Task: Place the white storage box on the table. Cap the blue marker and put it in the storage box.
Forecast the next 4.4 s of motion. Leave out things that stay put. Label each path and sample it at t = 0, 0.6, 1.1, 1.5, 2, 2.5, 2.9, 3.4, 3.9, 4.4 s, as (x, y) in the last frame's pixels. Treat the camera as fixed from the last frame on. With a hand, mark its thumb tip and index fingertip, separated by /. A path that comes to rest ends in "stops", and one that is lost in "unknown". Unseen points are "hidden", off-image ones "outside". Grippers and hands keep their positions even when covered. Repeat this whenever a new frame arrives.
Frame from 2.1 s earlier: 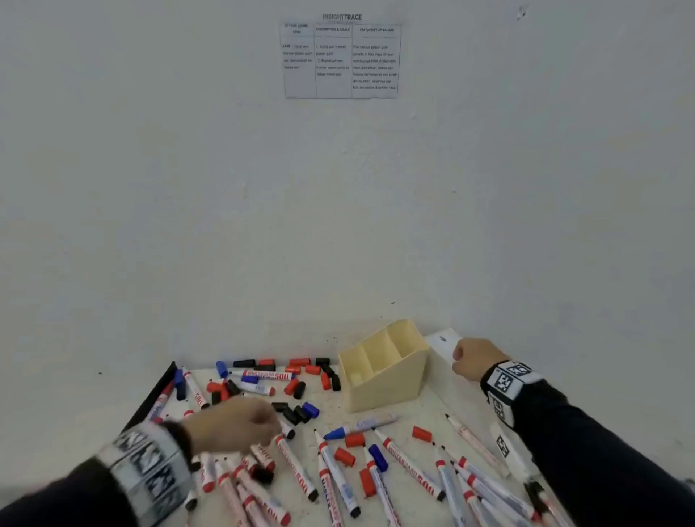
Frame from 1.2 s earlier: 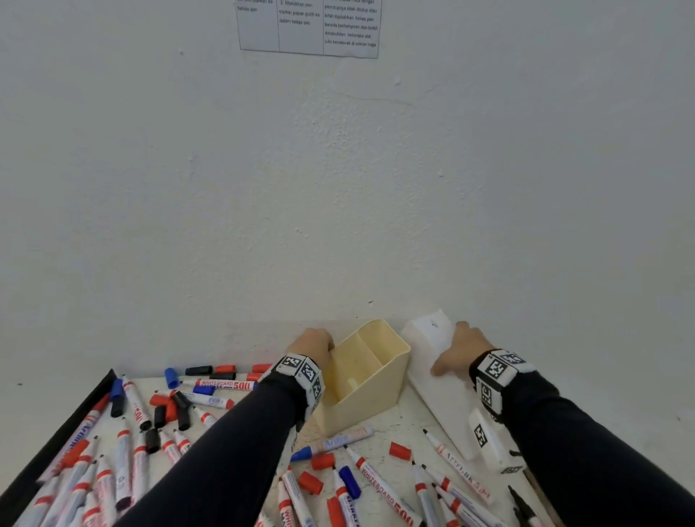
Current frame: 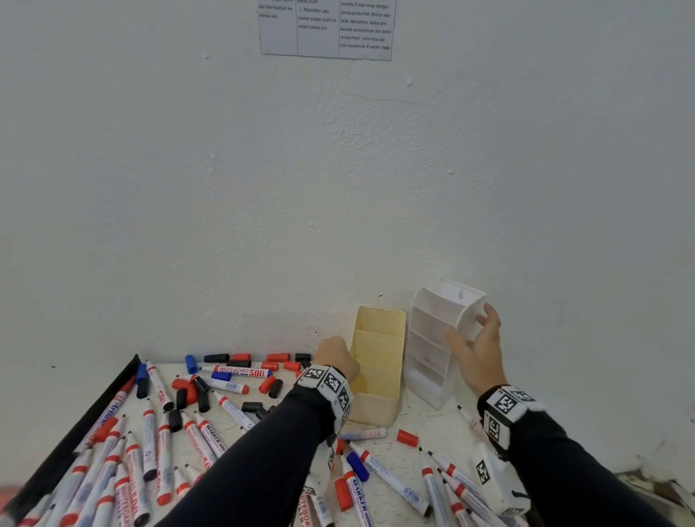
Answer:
white storage box: (440, 342) (446, 348) (447, 327) (446, 324) (444, 331) stops
yellow storage box: (376, 364) (388, 363) stops
blue marker: (472, 424) hidden hidden hidden hidden hidden (428, 414) (385, 421) (295, 385) (293, 371)
left hand: (343, 363)/(346, 361) (356, 369)/(358, 365) (370, 368)/(361, 346) (370, 368)/(361, 345) (365, 369)/(358, 348) (270, 405)/(274, 394) (268, 415)/(277, 392) (262, 423)/(269, 410) (202, 365)/(207, 359) (194, 350)/(192, 350)
right hand: (446, 330)/(485, 304) (449, 334)/(496, 311) (424, 337)/(475, 313) (423, 337)/(476, 310) (455, 374)/(461, 367) (475, 406)/(473, 406) (427, 404)/(430, 404) (379, 413)/(379, 422) (295, 381)/(295, 388) (293, 371)/(291, 376)

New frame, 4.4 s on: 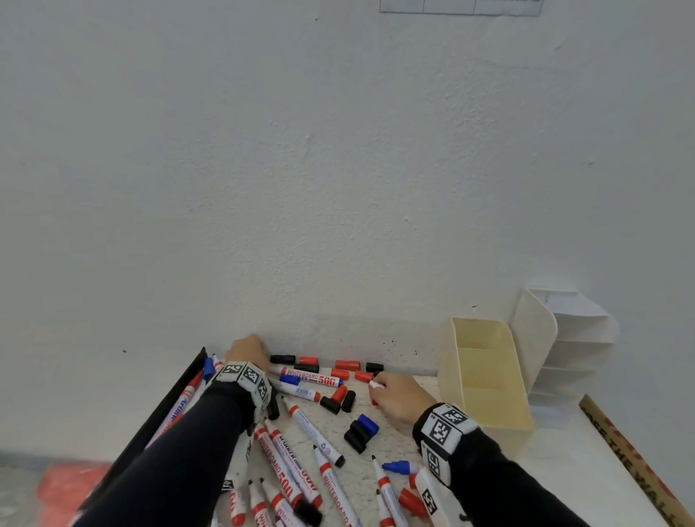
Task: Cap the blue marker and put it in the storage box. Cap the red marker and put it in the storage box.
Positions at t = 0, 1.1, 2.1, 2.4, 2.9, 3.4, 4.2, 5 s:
blue marker: (378, 387) (413, 434) (525, 367) (627, 325) (559, 337) (565, 340) (565, 340) hidden
blue marker cap: hidden (384, 426) (544, 330) (672, 323) (577, 335) stops
red marker: outside outside outside outside (371, 468) (303, 456) (314, 442) (385, 469)
red marker cap: (413, 503) (413, 503) (413, 503) (413, 503) (413, 503) (413, 503) (407, 441) (432, 461)
left hand: (263, 349)/(259, 348) (382, 409)/(386, 433) (405, 512)/(370, 476) (391, 498)/(371, 497) (359, 418)/(356, 443) (315, 413)/(304, 426) (328, 446)/(330, 436) (387, 480)/(393, 463)
right hand: (371, 384)/(366, 388) (393, 445)/(401, 437) (529, 345)/(540, 318) (659, 312)/(660, 310) (580, 338)/(575, 328) (447, 367)/(434, 364) (399, 451)/(393, 440) (436, 463)/(433, 450)

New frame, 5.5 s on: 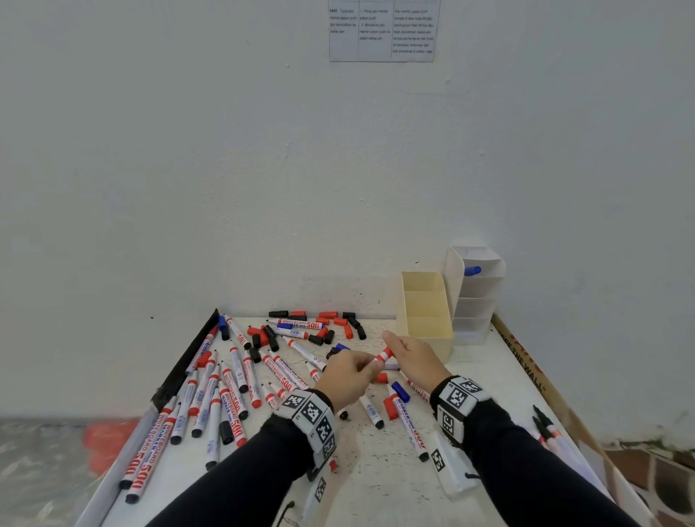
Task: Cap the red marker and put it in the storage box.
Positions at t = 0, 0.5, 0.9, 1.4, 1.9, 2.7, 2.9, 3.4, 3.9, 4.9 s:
red marker: (374, 365) (398, 342) (425, 303) (417, 308) (409, 313) stops
red marker cap: (388, 352) (411, 314) (435, 291) (413, 302) stops
black marker: (370, 410) (370, 410) (369, 415) (323, 360) (292, 347) (304, 356) (316, 358) (341, 358) (355, 353) (418, 282)
black marker cap: hidden hidden hidden hidden hidden (342, 326) (341, 329) (356, 347) (363, 338) (427, 270)
left hand: (383, 357)/(382, 373) (384, 341)/(385, 357) (362, 377)/(340, 366) (328, 345)/(320, 344) (292, 353)/(286, 343) (298, 361)/(299, 348) (310, 363)/(312, 351) (345, 351)/(341, 344) (353, 337)/(362, 361) (328, 373)/(313, 365)
right hand: (382, 328)/(392, 356) (409, 297)/(406, 306) (429, 291)/(429, 283) (410, 309)/(409, 298) (336, 364)/(324, 352) (338, 327)/(337, 319) (344, 329)/(340, 318) (353, 335)/(356, 352) (362, 316)/(369, 340) (427, 271)/(421, 260)

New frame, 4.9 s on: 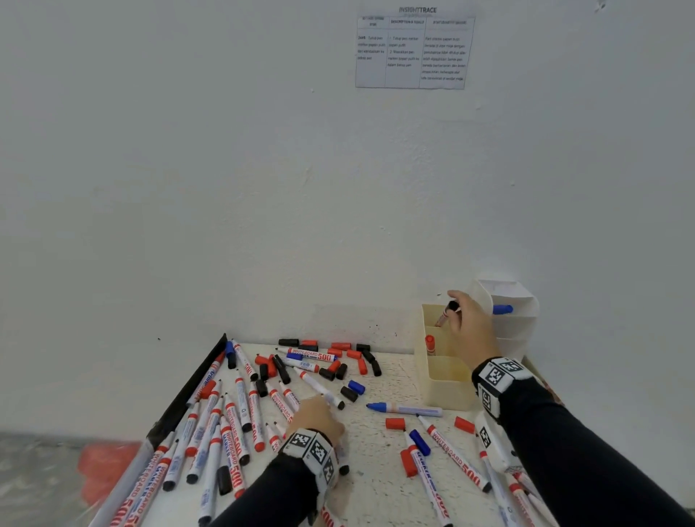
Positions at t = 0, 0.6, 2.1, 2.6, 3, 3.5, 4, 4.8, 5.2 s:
black marker cap: (453, 306) (429, 320) stops
black marker: (340, 454) (325, 404) (335, 402) (387, 402) (437, 390) (461, 321) (454, 314) hidden hidden
black marker cap: hidden hidden (352, 392) (401, 388) (456, 355) (482, 312) (464, 298) (445, 312) (436, 319)
black marker: (430, 487) (430, 487) (430, 487) (430, 487) (430, 487) (415, 479) (367, 424) (327, 391) (301, 392)
left hand: (340, 415)/(324, 404) (326, 388)/(321, 391) (323, 399)/(333, 392) (390, 388)/(380, 425) (427, 411)/(405, 403) (425, 464)/(400, 450) (371, 423)/(363, 424) (328, 389)/(324, 388) (306, 393)/(300, 391)
right hand: (452, 308)/(446, 295) (425, 318)/(422, 331) (354, 379)/(356, 385) (395, 363)/(408, 393) (445, 345)/(445, 358) (478, 314)/(473, 301) (466, 299)/(458, 287) (413, 312)/(407, 313) (354, 392)/(339, 381)

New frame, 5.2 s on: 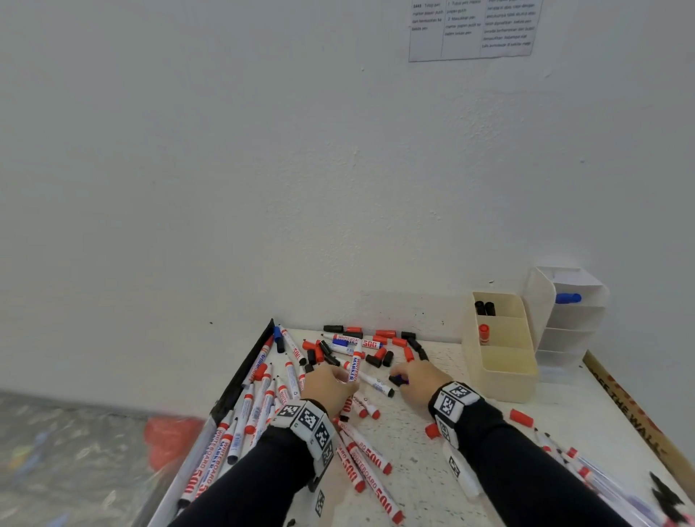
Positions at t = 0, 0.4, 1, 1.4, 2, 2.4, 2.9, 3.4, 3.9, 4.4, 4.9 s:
black marker: (352, 378) (355, 377) (400, 391) (449, 400) (433, 400) (452, 341) (511, 296) (489, 303) hidden hidden hidden
black marker cap: (397, 379) (401, 372) (424, 373) (463, 383) (448, 373) (473, 309) (529, 279) (498, 297) (492, 310) stops
red marker: (350, 465) (350, 465) (350, 465) (350, 465) (350, 465) (350, 465) (350, 465) (351, 414) (345, 405) (367, 408) (399, 416)
red marker cap: (433, 430) (433, 430) (433, 430) (433, 430) (433, 430) (433, 430) (433, 430) (433, 430) (433, 430) (430, 409) (428, 385)
left hand: (357, 379)/(351, 377) (353, 383)/(347, 378) (385, 393)/(388, 385) (449, 391)/(443, 412) (434, 380)/(440, 411) (352, 428)/(339, 430) (371, 426)/(342, 412) (354, 415)/(345, 417) (341, 404)/(334, 408) (362, 399)/(362, 401) (385, 408)/(386, 400)
right hand: (404, 380)/(388, 369) (405, 368)/(394, 366) (433, 365)/(418, 364) (458, 356)/(471, 389) (443, 354)/(448, 376) (469, 304)/(463, 303) (525, 277)/(525, 270) (497, 296)/(493, 292) (442, 331)/(436, 329) (422, 416)/(421, 405) (428, 385)/(425, 375)

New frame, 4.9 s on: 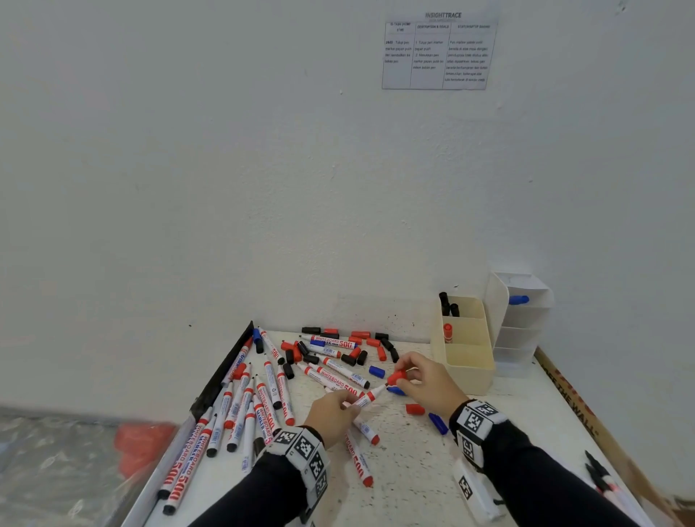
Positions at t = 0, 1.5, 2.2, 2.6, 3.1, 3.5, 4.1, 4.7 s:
red marker: (367, 399) (386, 421) (392, 425) (391, 418) (414, 398) (484, 296) (459, 337) (460, 341)
red marker cap: (396, 378) (405, 409) (405, 408) (402, 402) (441, 374) (518, 282) (457, 329) (457, 331)
red marker: (358, 459) (358, 459) (358, 459) (358, 459) (358, 459) (354, 463) (344, 409) (380, 409)
left hand: (357, 399)/(358, 393) (402, 420)/(394, 409) (394, 414)/(402, 441) (398, 410)/(403, 429) (355, 426)/(333, 415) (345, 413)/(330, 404) (348, 403)/(338, 391) (373, 414)/(372, 400)
right hand: (396, 378)/(394, 369) (407, 384)/(413, 419) (406, 383)/(409, 412) (406, 383)/(398, 405) (442, 363)/(436, 374) (513, 279)/(507, 279) (457, 332)/(453, 328) (485, 408)/(471, 406)

